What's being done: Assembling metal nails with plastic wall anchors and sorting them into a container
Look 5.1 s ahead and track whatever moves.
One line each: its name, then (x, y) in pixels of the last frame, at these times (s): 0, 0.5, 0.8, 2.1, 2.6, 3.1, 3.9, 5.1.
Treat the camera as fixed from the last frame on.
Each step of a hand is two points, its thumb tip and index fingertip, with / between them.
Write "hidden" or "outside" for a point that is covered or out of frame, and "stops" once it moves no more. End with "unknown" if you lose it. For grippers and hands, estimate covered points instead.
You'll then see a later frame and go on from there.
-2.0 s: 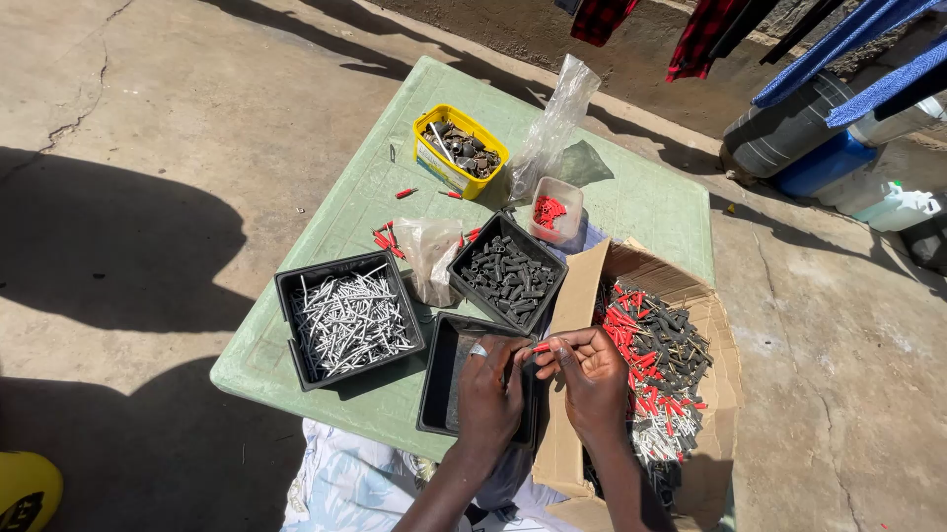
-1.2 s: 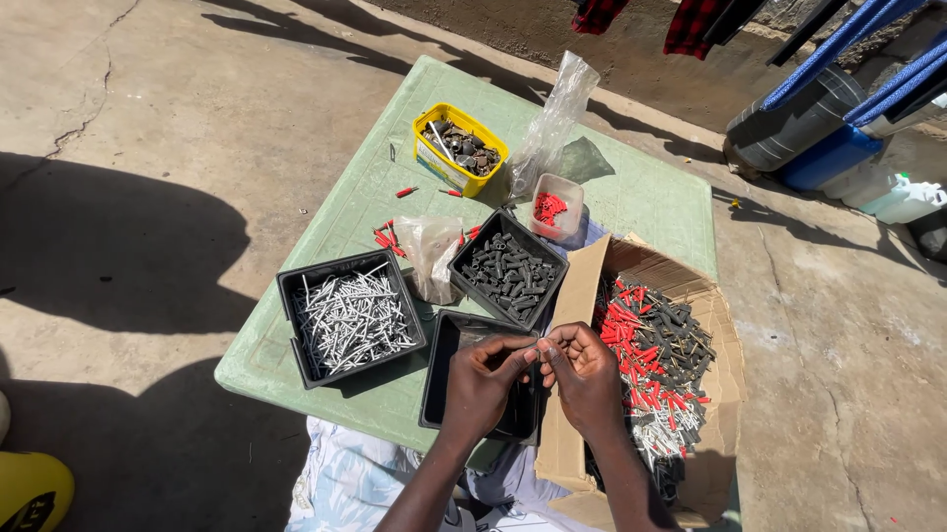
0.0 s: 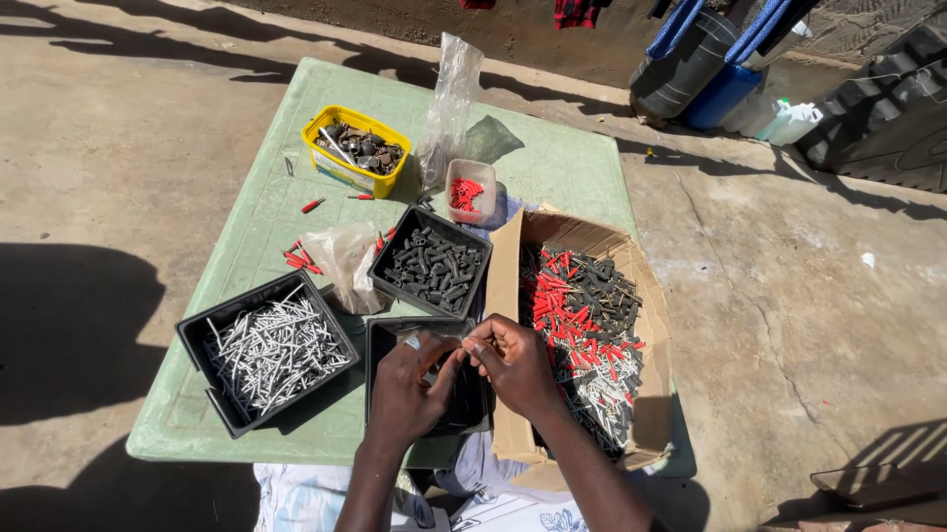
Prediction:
red plastic anchor with nail: hidden hidden hidden (482, 348) (474, 281) (446, 312) (442, 318) (433, 320)
left hand: (458, 354)/(462, 345) (430, 400)/(432, 393) (431, 369)/(431, 368) (406, 262)/(407, 268) (414, 278)/(417, 279) (435, 319)/(430, 311) (423, 315)/(421, 311) (427, 325)/(422, 324)
right hand: (466, 339)/(469, 350) (578, 316)/(570, 321) (568, 331)/(576, 334) (485, 344)/(480, 347) (484, 272)/(479, 269) (458, 305)/(454, 302) (450, 307)/(448, 307) (447, 316)/(440, 315)

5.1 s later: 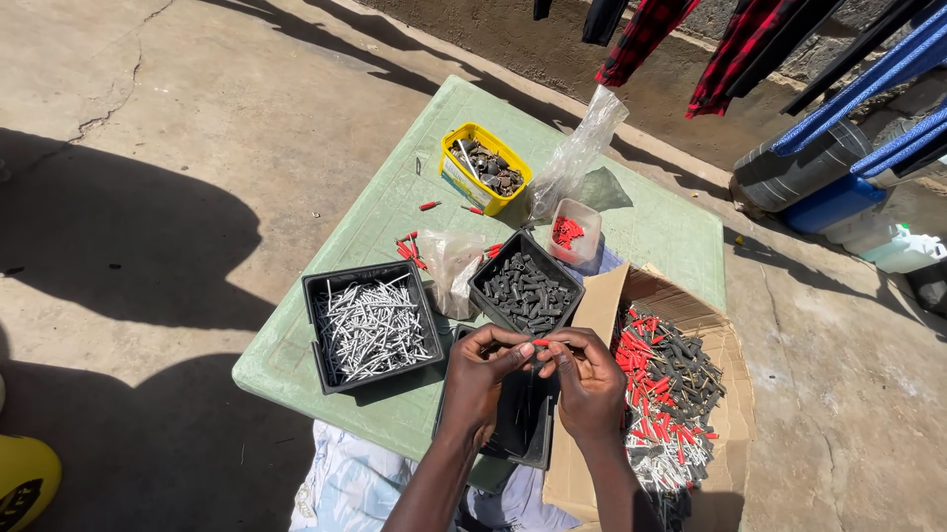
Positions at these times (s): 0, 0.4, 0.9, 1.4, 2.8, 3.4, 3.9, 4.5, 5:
left hand: (534, 347)/(527, 344) (534, 351)/(531, 344) (531, 350)/(528, 335) (532, 351)/(530, 338) (514, 396)/(506, 396) (481, 344)/(490, 334) (529, 282)/(528, 283) (541, 361)/(541, 345) (538, 359)/(545, 353)
right hand: (556, 344)/(548, 340) (553, 344)/(548, 340) (544, 351)/(540, 341) (535, 357)/(533, 351) (672, 390)/(661, 388) (674, 390)/(676, 388) (686, 385)/(685, 374) (569, 350)/(566, 346) (570, 351)/(566, 352)

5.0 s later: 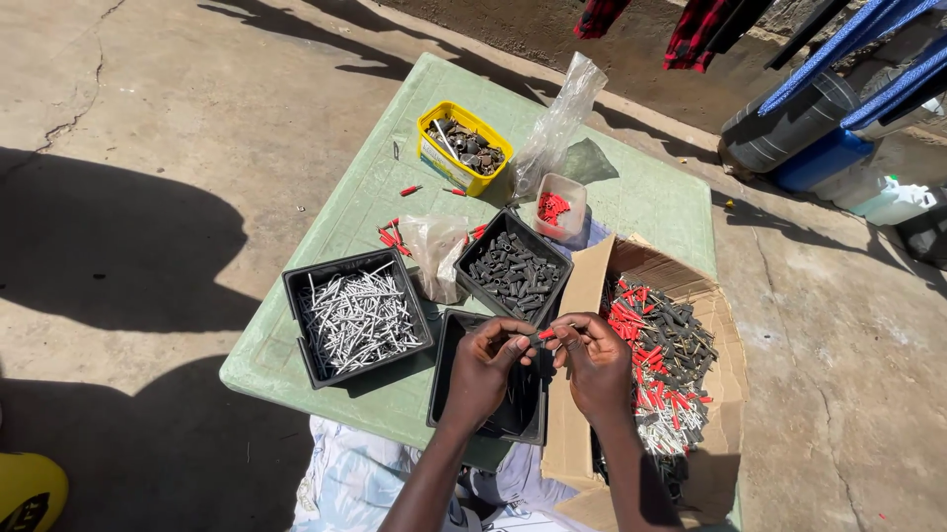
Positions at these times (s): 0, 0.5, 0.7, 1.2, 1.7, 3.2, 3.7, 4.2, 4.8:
red plastic anchor with nail: hidden hidden hidden hidden hidden (575, 320) (575, 322) (555, 332) (528, 346)
black plastic sleeve: hidden hidden hidden hidden hidden hidden hidden (534, 325) (514, 347)
left hand: (526, 336)/(533, 328) (534, 337)/(537, 328) (525, 331)/(531, 325) (524, 336)/(532, 327) (544, 344)/(545, 337) (536, 266)/(538, 265) (535, 280)/(538, 279) (527, 317)/(529, 314) (510, 343)/(512, 332)
right hand: (558, 325)/(554, 326) (558, 329)/(554, 329) (555, 330)/(544, 330) (555, 332)/(545, 334) (555, 331)/(548, 353) (589, 337)/(585, 322) (589, 337)/(584, 325) (566, 342)/(567, 334) (542, 348)/(537, 343)

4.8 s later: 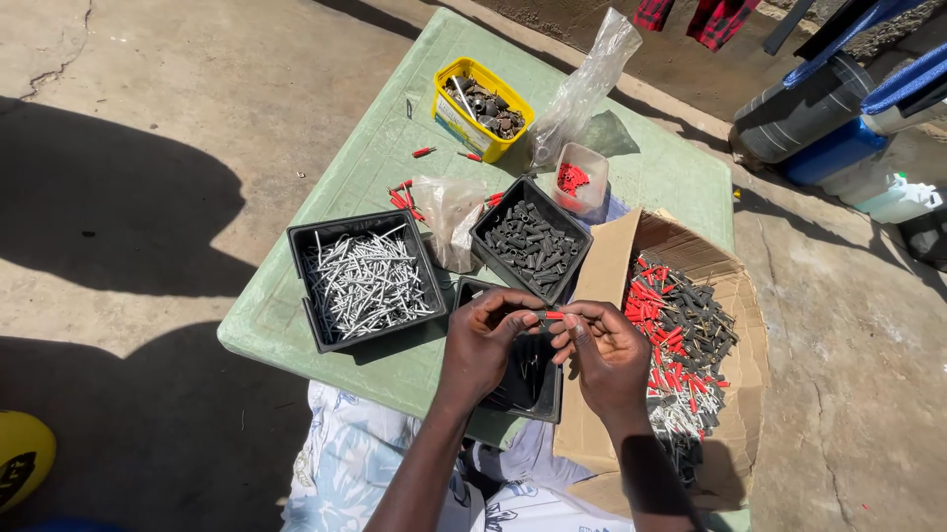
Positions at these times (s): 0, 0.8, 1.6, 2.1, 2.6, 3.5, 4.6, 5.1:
red plastic anchor with nail: hidden hidden hidden hidden hidden hidden (613, 390) (596, 370)
left hand: (534, 310)/(538, 298) (535, 307)/(536, 299) (542, 331)/(550, 318) (530, 341)/(542, 328) (493, 367)/(499, 371) (507, 334)/(504, 322) (615, 395)/(614, 380) (580, 380)/(587, 366)
right hand: (569, 316)/(563, 312) (559, 319)/(553, 310) (556, 323)/(554, 323) (555, 323)/(553, 328) (707, 296)/(701, 297) (674, 331)/(675, 321) (628, 390)/(621, 395) (674, 337)/(673, 319)

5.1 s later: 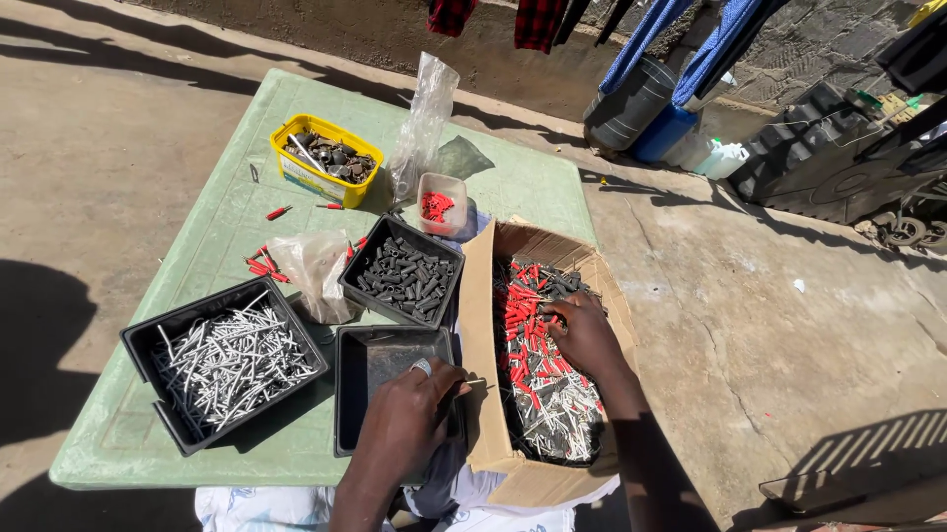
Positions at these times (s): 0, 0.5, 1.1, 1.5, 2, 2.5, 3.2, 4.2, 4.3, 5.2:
red plastic anchor with nail: (469, 381) (463, 373) (463, 375) (464, 363) (465, 350) (459, 355) (457, 361) (446, 383) stops
black plastic sleeve: hidden (549, 321) (482, 352) (434, 357) (435, 359) (434, 360) (434, 364) (418, 385) (418, 383) (429, 382)
left hand: (457, 395)/(461, 380) (454, 383)/(453, 375) (459, 378)/(468, 380) (431, 371)/(437, 368) (425, 376)/(432, 370) (402, 404)/(431, 371) (400, 402)/(434, 375) (439, 384)/(443, 388) (439, 385)/(440, 388) (427, 386)/(443, 369)
right hand: (548, 326)/(544, 310) (549, 318)/(550, 315) (492, 355)/(494, 341) (449, 367)/(443, 370) (482, 345)/(482, 344) (477, 353)/(475, 349) (469, 361)/(463, 353) (459, 380)/(451, 386) (459, 385)/(455, 389) (454, 386)/(453, 388)

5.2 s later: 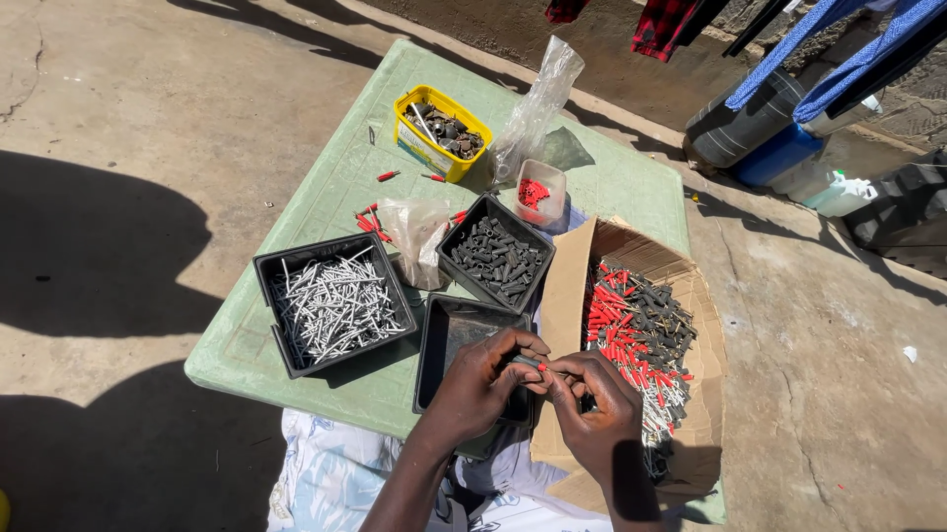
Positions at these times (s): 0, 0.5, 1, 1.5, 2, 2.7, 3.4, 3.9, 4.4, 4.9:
red plastic anchor with nail: (543, 366) (553, 370) (551, 373) (549, 375) (551, 376) (555, 375) (550, 377) (552, 384) stops
black plastic sleeve: (527, 361) (535, 363) (538, 365) (541, 366) (544, 368) (537, 367) (537, 369) (538, 375) stops
left hand: (525, 364)/(542, 351) (530, 361)/(541, 351) (541, 363)/(547, 369) (534, 376)/(538, 372) (541, 372)/(543, 378) (536, 366)/(539, 369) (531, 365)/(535, 369) (541, 375)/(541, 373) (531, 377)/(529, 371) (539, 375)/(535, 377)
right hand: (553, 370)/(550, 372) (561, 370)/(554, 373) (562, 378)/(550, 379) (559, 383)/(554, 385) (561, 382)/(556, 387) (557, 382)/(555, 378) (561, 385)/(554, 385) stops

